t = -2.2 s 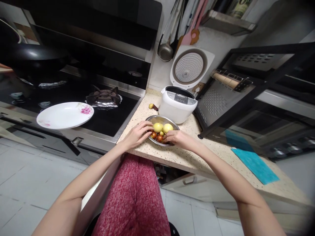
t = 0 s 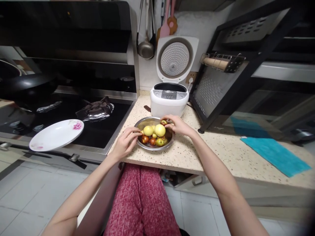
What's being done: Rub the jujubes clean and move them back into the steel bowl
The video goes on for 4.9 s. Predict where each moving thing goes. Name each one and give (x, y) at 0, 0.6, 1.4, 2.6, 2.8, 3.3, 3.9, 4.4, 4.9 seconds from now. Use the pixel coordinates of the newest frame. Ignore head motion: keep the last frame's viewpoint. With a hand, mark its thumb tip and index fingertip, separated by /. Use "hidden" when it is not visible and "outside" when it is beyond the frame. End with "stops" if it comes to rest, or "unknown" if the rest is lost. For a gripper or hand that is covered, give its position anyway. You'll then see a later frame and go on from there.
left hand: (136, 137)/(142, 135) (136, 137)/(143, 135) (141, 143)/(147, 134) (140, 141)/(147, 132) (142, 146)/(148, 133) (143, 148)/(149, 133) (143, 148)/(147, 130) (143, 146)/(147, 129) (143, 143)/(142, 123)
right hand: (164, 125)/(159, 122) (164, 125)/(155, 123) (163, 128)/(156, 126) (162, 130)/(157, 127) (162, 128)/(157, 124) (162, 125)/(158, 123) (163, 122)/(162, 124) (164, 132)/(172, 132) (162, 121)/(167, 127)

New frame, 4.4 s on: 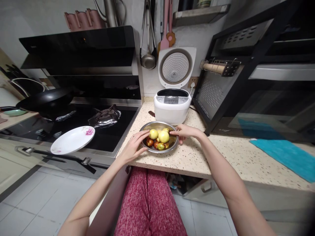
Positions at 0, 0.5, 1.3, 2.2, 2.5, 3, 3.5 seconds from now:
steel bowl: (159, 137) (157, 134) (149, 127) (145, 121) (147, 119) (146, 118) (164, 139)
large pale yellow fruit: (164, 136) (164, 136) (164, 136) (126, 138) (131, 140) (131, 140) (128, 139)
left hand: (148, 149)/(151, 133) (148, 147)/(147, 128) (148, 141)/(141, 123) (146, 138)/(138, 123) (147, 139)/(142, 126) (147, 139)/(142, 127) (143, 135)/(141, 127)
right hand: (168, 136)/(176, 136) (166, 125)/(171, 131) (156, 118)/(159, 124) (151, 109)/(152, 116) (150, 109)/(152, 114) (148, 110)/(152, 113) (174, 127)/(188, 133)

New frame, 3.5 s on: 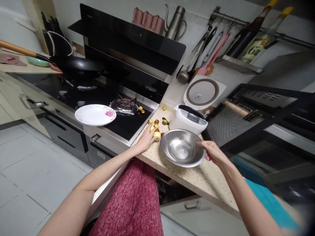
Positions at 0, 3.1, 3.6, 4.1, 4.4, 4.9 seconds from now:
steel bowl: (183, 148) (176, 161) stops
yellow-green jujube: hidden hidden (172, 131) (174, 137) (183, 135) (183, 154)
left hand: (158, 137)/(157, 128) (157, 136)/(156, 127) (157, 134)/(158, 127) (161, 150)/(171, 141) (162, 155)/(171, 147) (161, 155)/(168, 151)
right hand: (195, 142)/(204, 152) (143, 107)/(141, 106) (168, 135)/(166, 132) (170, 138)/(166, 135) (177, 137)/(174, 133) (172, 155)/(167, 152)

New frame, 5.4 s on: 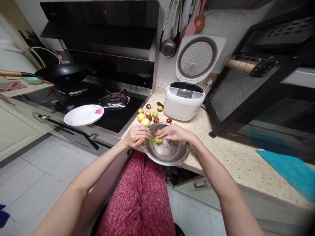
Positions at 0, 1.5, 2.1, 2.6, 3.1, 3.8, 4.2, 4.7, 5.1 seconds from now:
steel bowl: (166, 144) (160, 144) (159, 144) (160, 144) (160, 144) (160, 144) (160, 144) (160, 147) (169, 158)
red and yellow mottled jujube: (169, 120) (171, 121) (173, 119) (177, 117) (167, 131) (164, 140) (151, 139) stops
left hand: (144, 141)/(152, 141) (141, 137)/(143, 142) (140, 136)/(143, 142) (141, 136)/(144, 142) (140, 136)/(144, 142) (141, 135)/(145, 142) (142, 137)/(144, 143) (142, 160)/(146, 153) (153, 169)/(154, 170)
right hand: (161, 139)/(157, 139) (172, 126)/(167, 122) (171, 125)/(166, 122) (176, 123)/(171, 116) (167, 136)/(161, 132) (167, 142)/(160, 141) (168, 130)/(166, 130) (169, 125)/(167, 127) (172, 121)/(169, 125)

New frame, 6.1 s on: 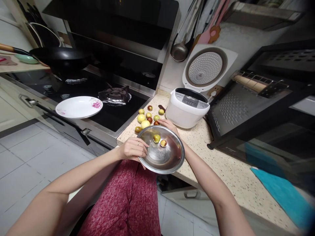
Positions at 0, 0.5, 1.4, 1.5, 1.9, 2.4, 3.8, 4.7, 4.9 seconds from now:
red jujube: (157, 123) (158, 124) (158, 148) (168, 154) stops
olive-brown jujube: (138, 130) (138, 130) (138, 130) (138, 130) (139, 129) (136, 128) (159, 138) (159, 142) (161, 142)
left hand: (145, 167)/(146, 161) (139, 174)/(148, 155) (142, 169)/(148, 154) (141, 168)/(148, 154) (140, 127)/(140, 122) (143, 129)/(140, 127) (147, 138)/(152, 137) (144, 141)/(151, 143) (144, 141)/(150, 144)
right hand: (159, 128)/(156, 122) (158, 128)/(156, 122) (162, 143)/(156, 145) (161, 144)/(156, 145) (160, 142)/(157, 143) (162, 145)/(159, 144) (162, 143)/(157, 135) (163, 140)/(155, 138) (166, 135)/(160, 134)

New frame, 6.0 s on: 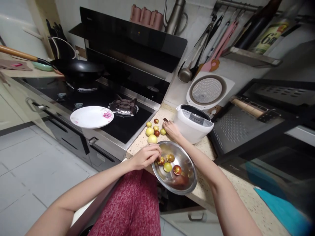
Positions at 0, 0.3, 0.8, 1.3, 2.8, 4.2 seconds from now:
green jujube with brown patches: hidden hidden (177, 141) (178, 158) (176, 160) (176, 160)
green jujube: (163, 132) (163, 132) (163, 132) (163, 132) (163, 132) (177, 144)
left hand: (158, 155)/(160, 162) (158, 155)/(159, 162) (157, 156)/(159, 162) (156, 156)/(158, 162) (160, 136)/(164, 134) (160, 150)/(167, 151)
right hand: (166, 126)/(163, 125) (168, 127)/(164, 123) (177, 147)/(175, 140) (177, 163)/(172, 157) (177, 149)/(172, 147) (177, 148)/(173, 142)

